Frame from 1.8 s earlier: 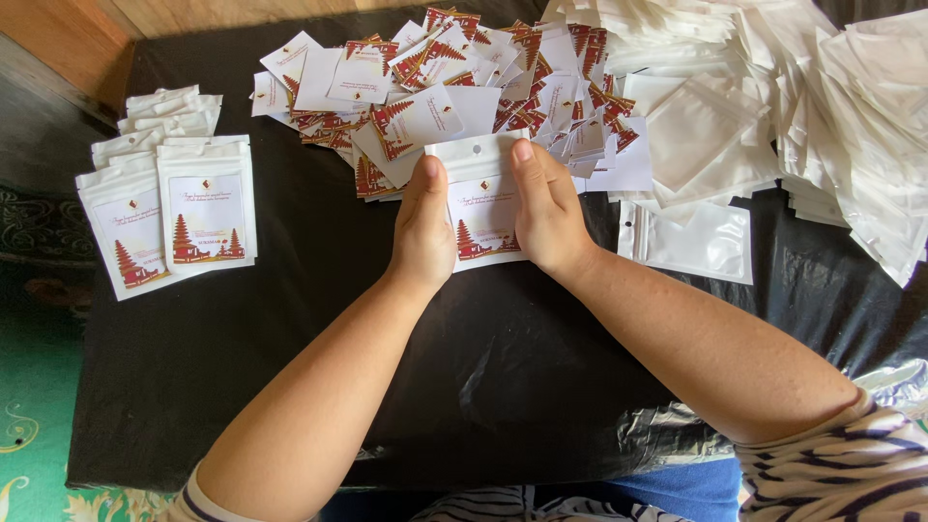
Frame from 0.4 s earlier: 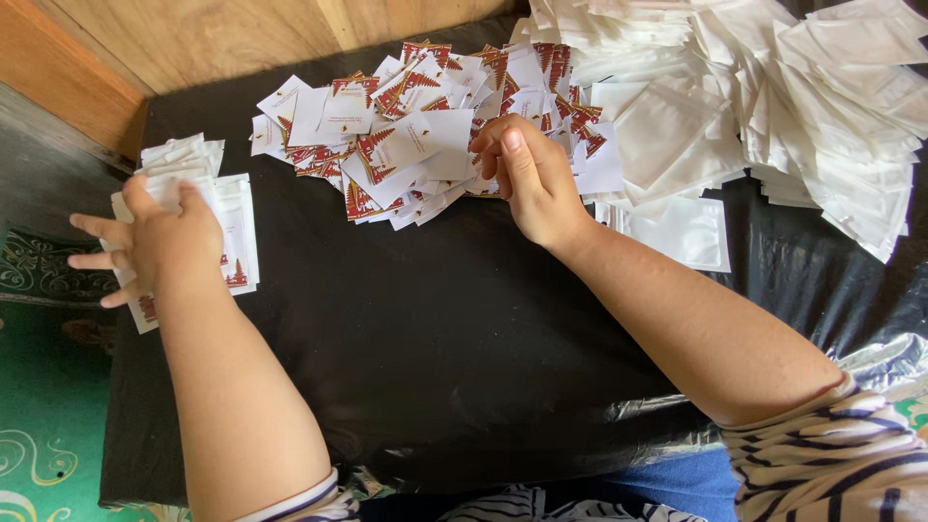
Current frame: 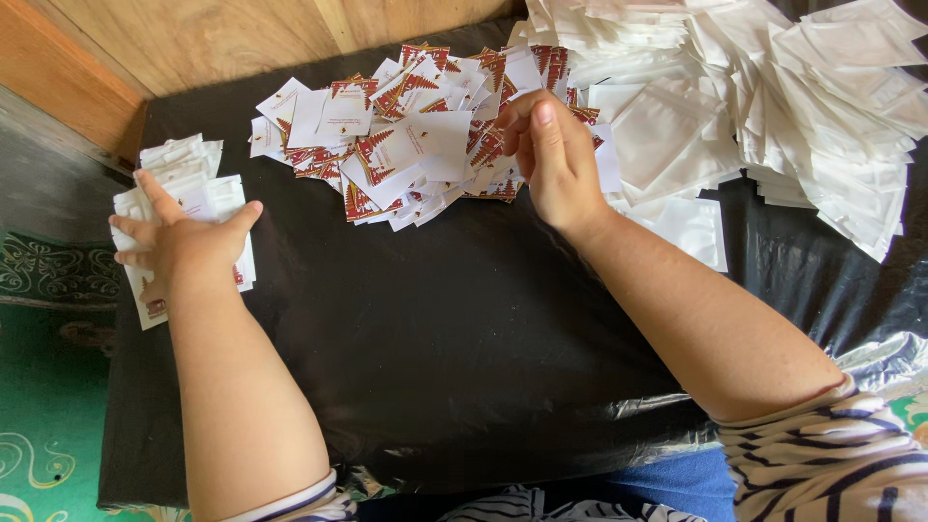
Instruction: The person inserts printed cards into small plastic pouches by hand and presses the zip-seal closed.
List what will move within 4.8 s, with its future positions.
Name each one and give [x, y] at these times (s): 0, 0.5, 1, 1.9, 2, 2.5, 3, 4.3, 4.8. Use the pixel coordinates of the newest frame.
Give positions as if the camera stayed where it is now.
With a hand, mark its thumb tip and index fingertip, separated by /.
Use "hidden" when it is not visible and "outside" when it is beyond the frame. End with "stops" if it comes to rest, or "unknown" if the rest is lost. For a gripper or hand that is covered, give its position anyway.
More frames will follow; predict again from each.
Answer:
white zip pouch with clear front: hidden hidden hidden [496, 207] [473, 238] [437, 243] [430, 232] [430, 248] [432, 245]
left hand: [259, 208]/[134, 175] [283, 156]/[209, 133] [347, 172]/[320, 136] [394, 171]/[396, 155] [412, 170]/[428, 168] [399, 172]/[474, 178] [415, 159]/[470, 180] [423, 183]/[472, 183] [389, 154]/[489, 176]
right hand: [546, 104]/[503, 130] [649, 106]/[673, 73] [667, 118]/[688, 75] [509, 170]/[509, 147] [467, 206]/[466, 188] [428, 227]/[431, 185] [432, 204]/[433, 157] [441, 187]/[448, 190] [448, 186]/[447, 185]

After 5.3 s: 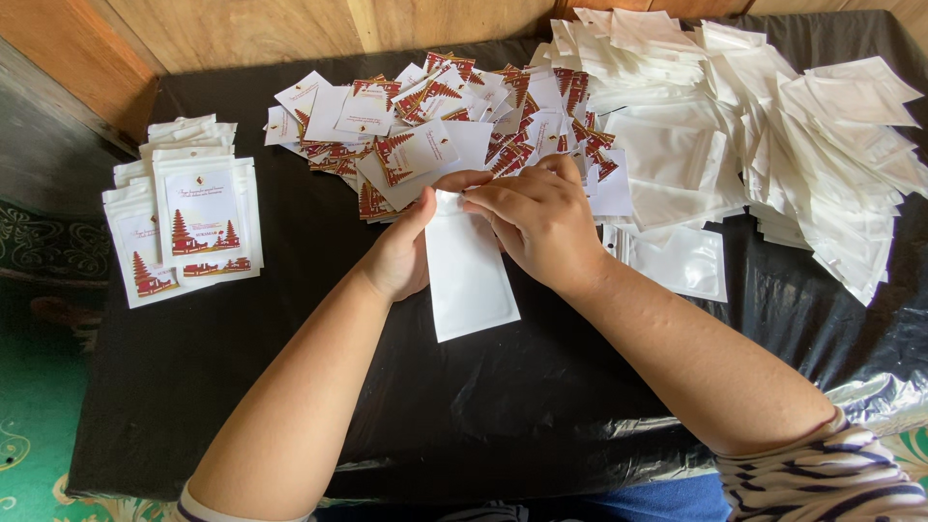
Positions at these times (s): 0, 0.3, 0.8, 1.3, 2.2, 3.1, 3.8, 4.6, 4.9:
white zip pouch with clear front: [470, 265] [473, 264] [463, 262] [446, 267] [460, 275] [479, 288] [485, 284] [477, 265] [477, 266]
left hand: [423, 186]/[485, 170] [430, 191]/[473, 185] [427, 181]/[485, 180] [450, 202]/[492, 209] [482, 220]/[507, 206] [479, 225]/[498, 202] [478, 233]/[485, 188] [460, 221]/[467, 194] [461, 222]/[470, 196]
right hand: [473, 196]/[468, 195] [470, 193]/[463, 196] [475, 201]/[466, 199] [483, 216]/[472, 219] [483, 250]/[480, 251] [484, 239]/[479, 216] [472, 223]/[465, 233] [556, 161]/[545, 154] [563, 147]/[557, 158]

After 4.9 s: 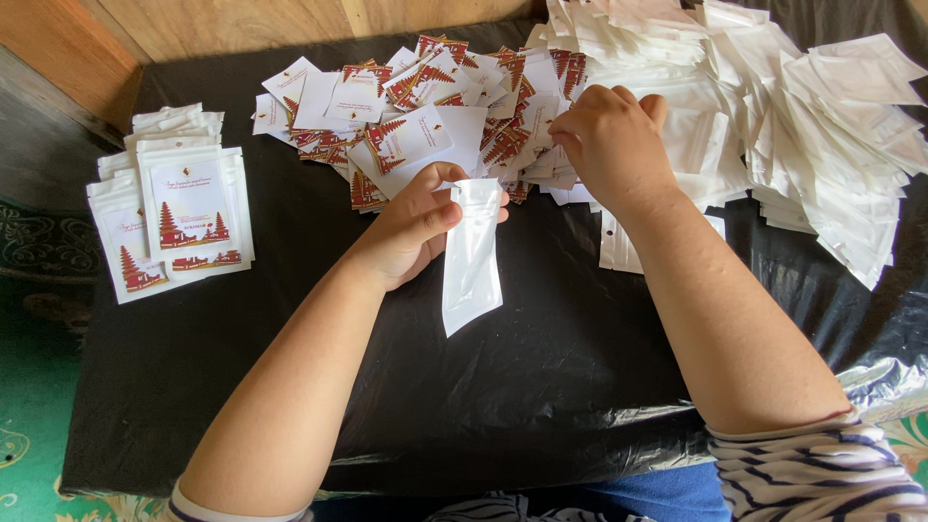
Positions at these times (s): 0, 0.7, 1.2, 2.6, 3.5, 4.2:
white zip pouch with clear front: [473, 255] [473, 257] [472, 259] [469, 270] [469, 286] [460, 303]
white card with red temple print: hidden [559, 113] [563, 114] [550, 162] [553, 158] [531, 227]
left hand: [455, 210]/[465, 184] [455, 213]/[470, 187] [454, 213]/[471, 187] [454, 219]/[485, 184] [443, 234]/[504, 192] [453, 253]/[517, 207]
right hand: [561, 132]/[554, 144] [587, 117]/[583, 123] [589, 111]/[590, 105] [575, 164]/[550, 147] [570, 154]/[550, 141] [542, 202]/[520, 196]

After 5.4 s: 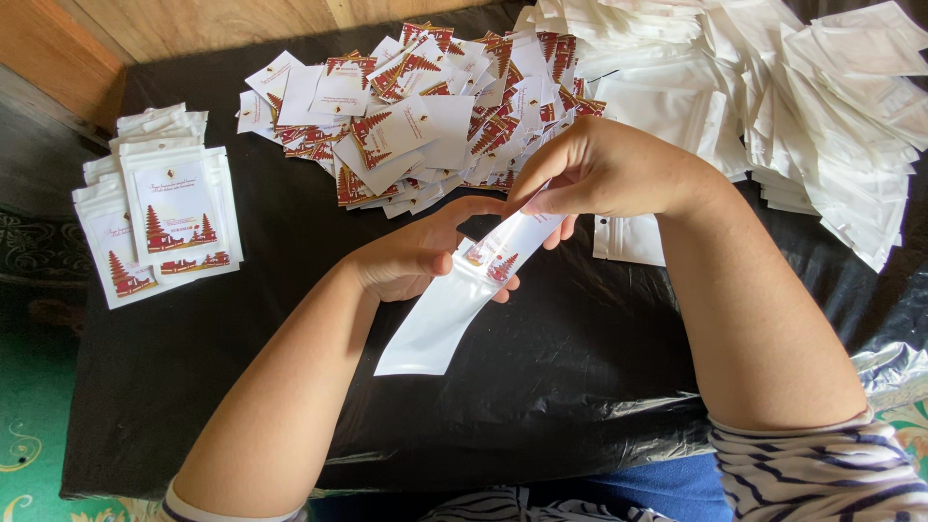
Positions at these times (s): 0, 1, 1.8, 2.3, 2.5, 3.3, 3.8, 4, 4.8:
white zip pouch with clear front: [439, 309] [439, 308] [439, 291] [443, 284] [443, 275] [452, 250] [442, 244] stops
white card with red temple print: [510, 242] [498, 249] [486, 212] [453, 258] [446, 251] [450, 232] [440, 223] stops
left hand: [439, 270]/[509, 211] [445, 256]/[513, 218] [413, 239]/[502, 184] [421, 240]/[499, 193] [416, 233]/[492, 178] [416, 201]/[462, 143] [394, 190]/[463, 153] stops
right hand: [527, 217]/[500, 214] [512, 224]/[482, 216] [520, 160]/[505, 154] [474, 222]/[466, 210] [471, 215]/[463, 202] [460, 203]/[446, 167] [461, 195]/[441, 165] [462, 194]/[442, 167] [461, 186]/[447, 177]

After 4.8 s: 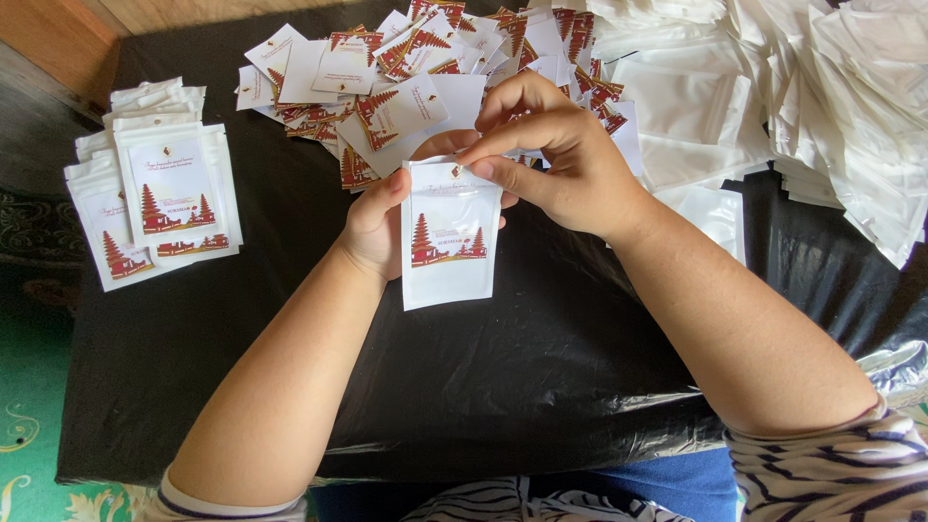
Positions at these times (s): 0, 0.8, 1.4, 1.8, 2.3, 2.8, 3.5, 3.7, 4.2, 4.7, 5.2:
white zip pouch with clear front: [451, 232] [452, 238] [452, 240] [449, 244] [451, 243] [448, 245] [485, 203] [475, 193] [463, 193] stops
white card with red temple print: [451, 213] [452, 234] [452, 242] [449, 257] [450, 256] [447, 261] [488, 217] [479, 211] [469, 216] [467, 211] [468, 208]
left hand: [406, 177]/[475, 140] [406, 180]/[478, 151] [412, 187]/[480, 148] [414, 185]/[473, 144] [414, 185]/[473, 140] [416, 177]/[487, 144] [437, 144]/[495, 144] [417, 141]/[479, 132] [445, 148]/[475, 130] [450, 155]/[477, 154] [453, 148]/[473, 167]
right hand: [474, 169]/[459, 159] [470, 188]/[459, 168] [472, 194]/[467, 199] [468, 189]/[472, 218] [471, 187]/[466, 216] [471, 190]/[459, 216] [481, 131]/[478, 142] [492, 129]/[488, 83] [479, 136]/[456, 137] [470, 153]/[458, 140] [466, 145]/[462, 146]

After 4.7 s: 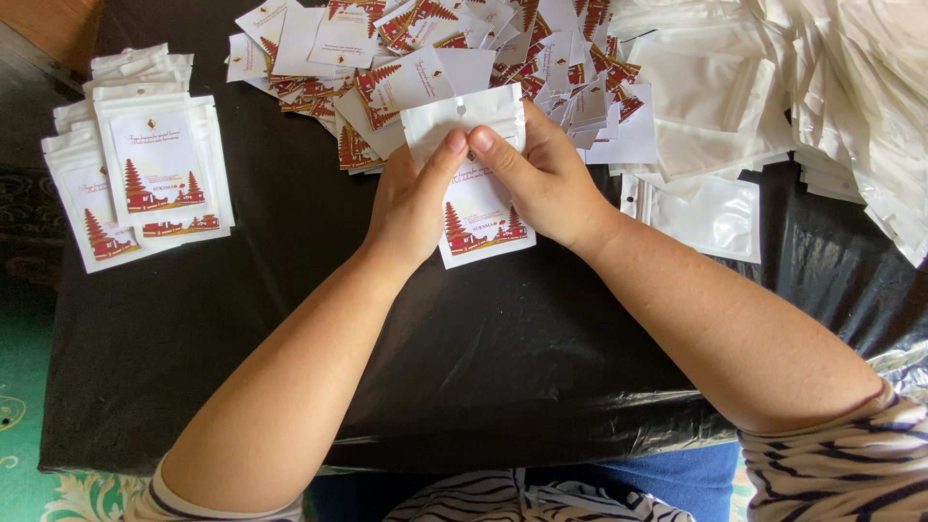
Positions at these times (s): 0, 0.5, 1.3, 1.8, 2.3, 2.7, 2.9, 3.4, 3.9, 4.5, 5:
white zip pouch with clear front: [470, 175] [472, 174] [472, 175] [470, 172] [469, 171] [502, 140] [453, 112] [209, 88] [143, 146] [140, 142] [137, 151]
white card with red temple print: [474, 197] [478, 193] [476, 193] [475, 193] [476, 192] [501, 161] [451, 133] [216, 107] [150, 150] [148, 155] [146, 162]
left hand: [460, 136]/[486, 136] [462, 129]/[482, 150] [451, 128]/[471, 135] [406, 117]/[483, 105] [408, 123]/[491, 109] [473, 167]/[467, 152] [418, 122]/[413, 120] [161, 138]/[129, 29] [167, 187]/[140, 147] [135, 130]/[135, 103] [312, 113]/[301, 46]
right hand: [479, 135]/[466, 121] [475, 125]/[470, 127] [489, 121]/[486, 147] [536, 117]/[487, 151] [534, 111]/[487, 147] [560, 59]/[530, 114] [543, 65]/[512, 111] [536, 69]/[506, 103] [531, 73]/[505, 127] [601, 55]/[603, 58] [696, 107]/[737, 40]

